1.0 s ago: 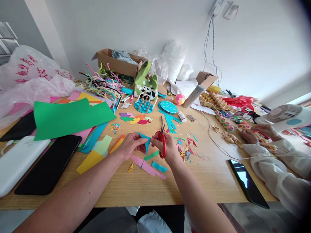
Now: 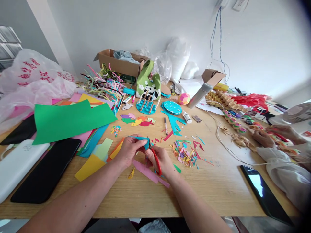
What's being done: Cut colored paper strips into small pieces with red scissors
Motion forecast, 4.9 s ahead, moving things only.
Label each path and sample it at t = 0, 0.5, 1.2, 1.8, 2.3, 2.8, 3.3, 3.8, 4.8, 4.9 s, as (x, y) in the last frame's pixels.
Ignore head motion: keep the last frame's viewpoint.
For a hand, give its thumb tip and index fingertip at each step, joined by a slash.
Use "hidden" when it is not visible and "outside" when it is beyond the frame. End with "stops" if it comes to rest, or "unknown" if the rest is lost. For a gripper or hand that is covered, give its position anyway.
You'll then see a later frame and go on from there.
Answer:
red scissors: (154, 157) (154, 156) (155, 154) (154, 154) (158, 155) (161, 159) stops
small blue paper piece: (145, 142) (145, 141) (145, 141) (145, 141) (143, 141) (145, 147) (145, 149) stops
left hand: (149, 141)/(146, 145) (148, 141)/(145, 144) (148, 141)/(147, 145) (149, 141)/(148, 144) (143, 135)/(142, 141) (148, 141)/(143, 149) (148, 143)/(142, 150) (149, 144)/(144, 150) (148, 141)/(148, 147) (148, 141)/(148, 148)
right hand: (145, 150)/(147, 160) (143, 150)/(147, 160) (145, 149)/(148, 160) (143, 149)/(147, 160) (145, 154)/(154, 163) (149, 161)/(158, 167) (149, 161)/(158, 168) (149, 162)/(160, 168) (150, 163)/(162, 167) (150, 163)/(162, 167)

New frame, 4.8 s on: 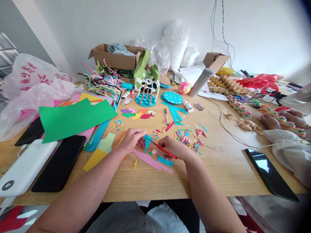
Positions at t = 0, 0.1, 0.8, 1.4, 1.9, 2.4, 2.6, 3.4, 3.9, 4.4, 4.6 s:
red scissors: (163, 150) (163, 150) (162, 150) (160, 150) (160, 150) (158, 149) (157, 149) (168, 134) (166, 136) (165, 137) (167, 134)
small blue paper piece: (147, 140) (147, 140) (148, 141) (149, 141) (149, 141) (146, 135) (145, 131) (154, 134) (151, 135) (147, 134) (147, 130)
left hand: (148, 132)/(149, 138) (148, 132)/(149, 139) (150, 133)/(151, 140) (152, 134)/(152, 140) (152, 135)/(151, 142) (147, 129)/(149, 134) (143, 127)/(147, 129) (151, 138)/(151, 137) (150, 138)/(150, 138) (148, 135)/(145, 134) (146, 132)/(143, 131)
right hand: (152, 152)/(164, 155) (152, 152)/(164, 155) (151, 152)/(164, 155) (150, 152)/(162, 155) (151, 152)/(161, 155) (149, 152)/(162, 154) (147, 151)/(159, 150) (156, 133)/(160, 133) (152, 135)/(157, 136) (151, 137)/(156, 137) (155, 131)/(160, 134)

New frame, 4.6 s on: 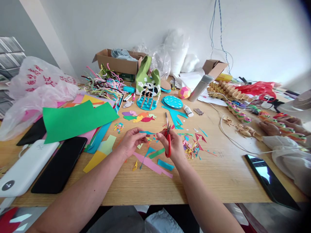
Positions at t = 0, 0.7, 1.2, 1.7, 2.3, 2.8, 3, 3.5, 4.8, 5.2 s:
red scissors: (168, 137) (159, 147) stops
left hand: (147, 135)/(144, 134) (146, 132)/(144, 132) (149, 135)/(148, 135) (150, 136)/(148, 136) (150, 136)/(150, 136) (151, 136)/(150, 137) (151, 136)/(151, 137) (151, 137)/(150, 138) (151, 137)/(150, 140) (150, 138)/(149, 140)
right hand: (156, 134)/(161, 138) (146, 147)/(155, 153) (146, 144)/(153, 151) stops

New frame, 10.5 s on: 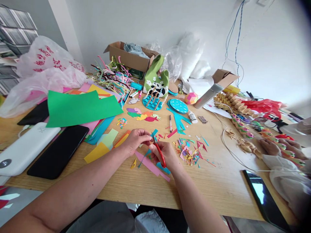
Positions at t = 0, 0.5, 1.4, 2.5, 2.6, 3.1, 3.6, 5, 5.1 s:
small blue paper piece: (155, 133) (155, 134) (156, 137) (156, 138) stops

